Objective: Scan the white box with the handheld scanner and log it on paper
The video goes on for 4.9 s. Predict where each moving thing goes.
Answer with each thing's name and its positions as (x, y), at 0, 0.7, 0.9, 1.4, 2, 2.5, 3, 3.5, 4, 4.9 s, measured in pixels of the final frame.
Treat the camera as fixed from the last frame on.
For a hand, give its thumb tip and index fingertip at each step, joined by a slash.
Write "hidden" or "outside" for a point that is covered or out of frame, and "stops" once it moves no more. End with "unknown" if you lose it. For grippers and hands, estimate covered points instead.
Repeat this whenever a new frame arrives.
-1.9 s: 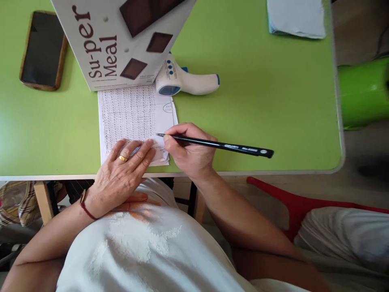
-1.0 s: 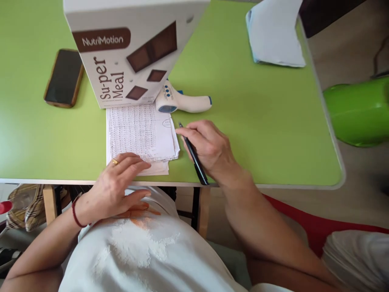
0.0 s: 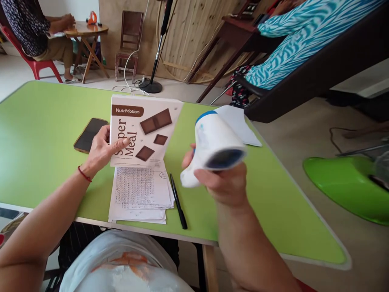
white Super Meal box: (147, 133) (154, 141) (154, 141) (153, 139) (144, 127) (145, 128) (147, 134) stops
white and blue handheld scanner: (213, 148) (174, 168) (175, 168) (174, 167) (186, 150) (170, 156) (178, 159) stops
black pen: (178, 201) (178, 201) (178, 201) (178, 201) (178, 201) (178, 201) (178, 201) (198, 205) (201, 215) (199, 213)
right hand: (183, 169)/(185, 154) (159, 183)/(161, 183) (160, 184)/(162, 183) (160, 183)/(162, 181) (176, 172)/(175, 157) (170, 162)/(170, 151) (179, 194)/(184, 192) (199, 207)/(188, 194) (188, 207)/(184, 200) (166, 198)/(165, 201)

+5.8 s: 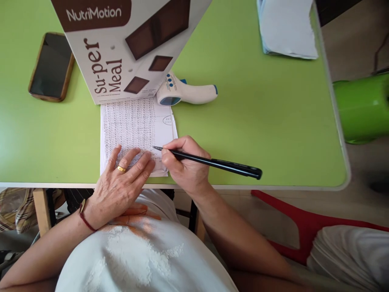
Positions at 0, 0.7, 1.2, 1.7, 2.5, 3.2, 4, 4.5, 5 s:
white Super Meal box: (130, 45) (130, 45) (130, 45) (130, 45) (130, 45) (130, 45) (126, 72) (131, 76) (136, 74)
white and blue handheld scanner: (183, 92) (183, 92) (183, 92) (183, 92) (183, 92) (183, 92) (225, 133) (167, 121) (171, 124)
black pen: (208, 161) (214, 162) (210, 162) (211, 161) (210, 163) (185, 146) stops
right hand: (165, 149)/(165, 153) (167, 150)/(168, 155) (165, 150)/(167, 155) (167, 150)/(169, 154) (189, 141)/(180, 136) (190, 108)/(187, 94) (195, 184)/(167, 137) (142, 153)/(140, 138) (145, 155)/(144, 144)

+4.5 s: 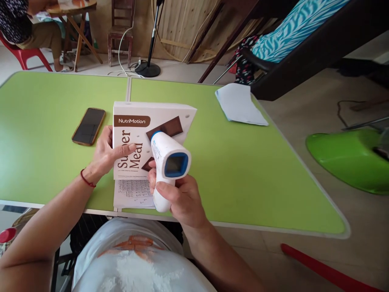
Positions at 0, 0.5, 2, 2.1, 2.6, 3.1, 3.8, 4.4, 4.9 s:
white Super Meal box: (146, 135) (148, 136) (149, 119) stops
white and blue handheld scanner: (168, 165) (171, 167) (184, 146) stops
black pen: (187, 184) (187, 184) (187, 184) (187, 175) (216, 214) (208, 205) (200, 207) stops
right hand: (154, 184)/(151, 174) (155, 185)/(154, 178) (183, 174)/(181, 166) (189, 177)/(181, 168) (191, 196)/(178, 188) (167, 190)/(169, 193) (164, 190)/(164, 193) stops

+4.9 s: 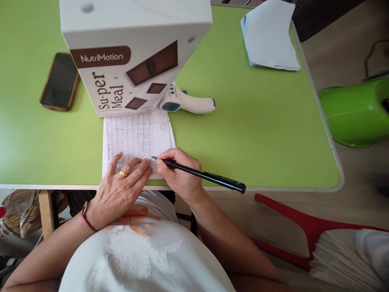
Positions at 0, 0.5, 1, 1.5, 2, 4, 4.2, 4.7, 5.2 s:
white Super Meal box: (134, 55) (134, 55) (134, 55) (134, 55) (134, 55) (134, 55) (130, 42) (124, 59) (139, 92)
white and blue handheld scanner: (185, 102) (185, 102) (185, 102) (185, 102) (185, 102) (185, 102) (185, 102) (264, 50) (166, 132)
black pen: (199, 173) (199, 175) (204, 174) (206, 172) (200, 174) (179, 152) stops
left hand: (138, 183)/(152, 169) (139, 184)/(152, 170) (137, 184)/(152, 169) (138, 183)/(152, 169) (142, 185)/(152, 170) (100, 79)/(83, 36) (125, 100)/(102, 48) (109, 93)/(90, 65) (123, 108)/(107, 93)
right hand: (159, 159)/(158, 163) (160, 159)/(159, 163) (162, 159)/(162, 163) (162, 159)/(162, 163) (161, 158)/(162, 162) (194, 126)/(180, 123) (185, 117)/(183, 94) (206, 102)/(230, 82) (137, 156)/(141, 144)

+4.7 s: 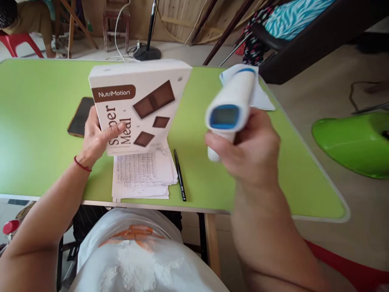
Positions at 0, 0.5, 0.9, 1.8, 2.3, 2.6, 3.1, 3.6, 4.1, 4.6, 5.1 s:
white Super Meal box: (137, 107) (147, 129) (150, 128) (149, 116) (135, 104) (137, 105) (140, 114) stops
white and blue handheld scanner: (231, 107) (168, 157) (169, 158) (169, 155) (176, 132) (173, 134) (181, 137) stops
black pen: (180, 174) (180, 174) (180, 174) (180, 174) (180, 174) (180, 174) (183, 170) (206, 188) (199, 187) (196, 192) (193, 193)
left hand: (126, 127)/(113, 108) (136, 138)/(123, 126) (137, 141)/(125, 125) (134, 137)/(121, 117) (123, 128)/(109, 103) (123, 129)/(113, 106) (131, 158)/(118, 127) (157, 207)/(155, 183) (146, 198)/(156, 183) stops
right hand: (199, 136)/(214, 123) (146, 175)/(149, 165) (145, 175)/(149, 168) (153, 176)/(154, 175) (176, 140)/(176, 126) (174, 140)/(171, 128) (185, 170)/(180, 163) (200, 184)/(184, 174) (169, 184)/(174, 185) (168, 183)/(171, 188) (166, 183)/(168, 189)

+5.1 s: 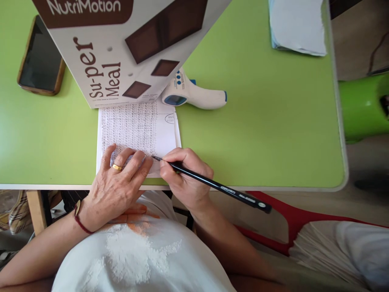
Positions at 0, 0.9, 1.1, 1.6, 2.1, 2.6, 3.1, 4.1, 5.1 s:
black pen: (211, 183) (212, 184) (213, 184) (217, 185) (214, 185) (215, 184) (219, 185) (217, 183) (181, 147)
right hand: (162, 160)/(166, 168) (163, 161)/(167, 168) (163, 162)/(167, 169) (164, 161)/(169, 168) (164, 161)/(168, 169) (165, 161)/(169, 167) (167, 161)/(171, 167) (166, 161)/(170, 167) (185, 128)/(167, 125)

